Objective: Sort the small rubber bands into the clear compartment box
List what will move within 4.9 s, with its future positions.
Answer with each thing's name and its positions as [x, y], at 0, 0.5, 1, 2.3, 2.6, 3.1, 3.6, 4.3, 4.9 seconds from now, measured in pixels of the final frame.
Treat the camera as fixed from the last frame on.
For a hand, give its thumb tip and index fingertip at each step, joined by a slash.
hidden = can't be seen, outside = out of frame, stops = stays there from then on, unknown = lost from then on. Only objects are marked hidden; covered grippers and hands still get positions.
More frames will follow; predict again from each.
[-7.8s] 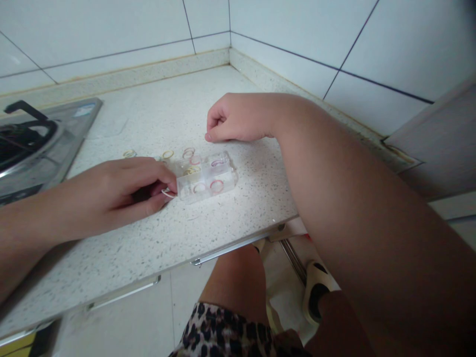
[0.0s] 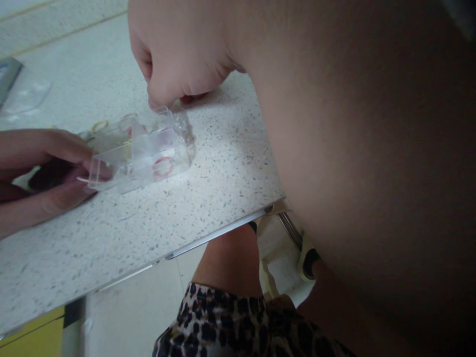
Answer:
white rubber band: hidden hidden hidden [104, 168] [104, 160] [87, 144] [91, 145] [68, 139] [69, 145]

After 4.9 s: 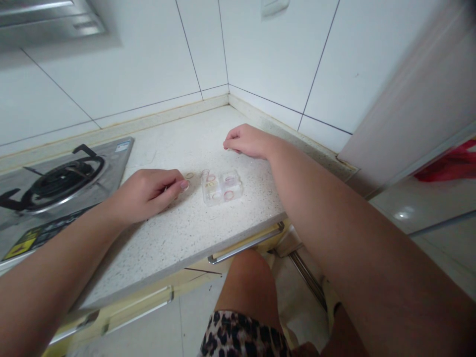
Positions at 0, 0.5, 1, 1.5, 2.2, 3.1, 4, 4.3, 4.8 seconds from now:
white rubber band: [187, 184] [187, 186] [188, 187] [189, 189] [190, 194] [191, 196] [190, 200] stops
left hand: [185, 186]/[179, 195] [186, 188]/[180, 196] [186, 189]/[181, 196] [187, 191]/[182, 196] [189, 195]/[184, 199] [190, 197]/[185, 202] [190, 200]/[187, 204] stops

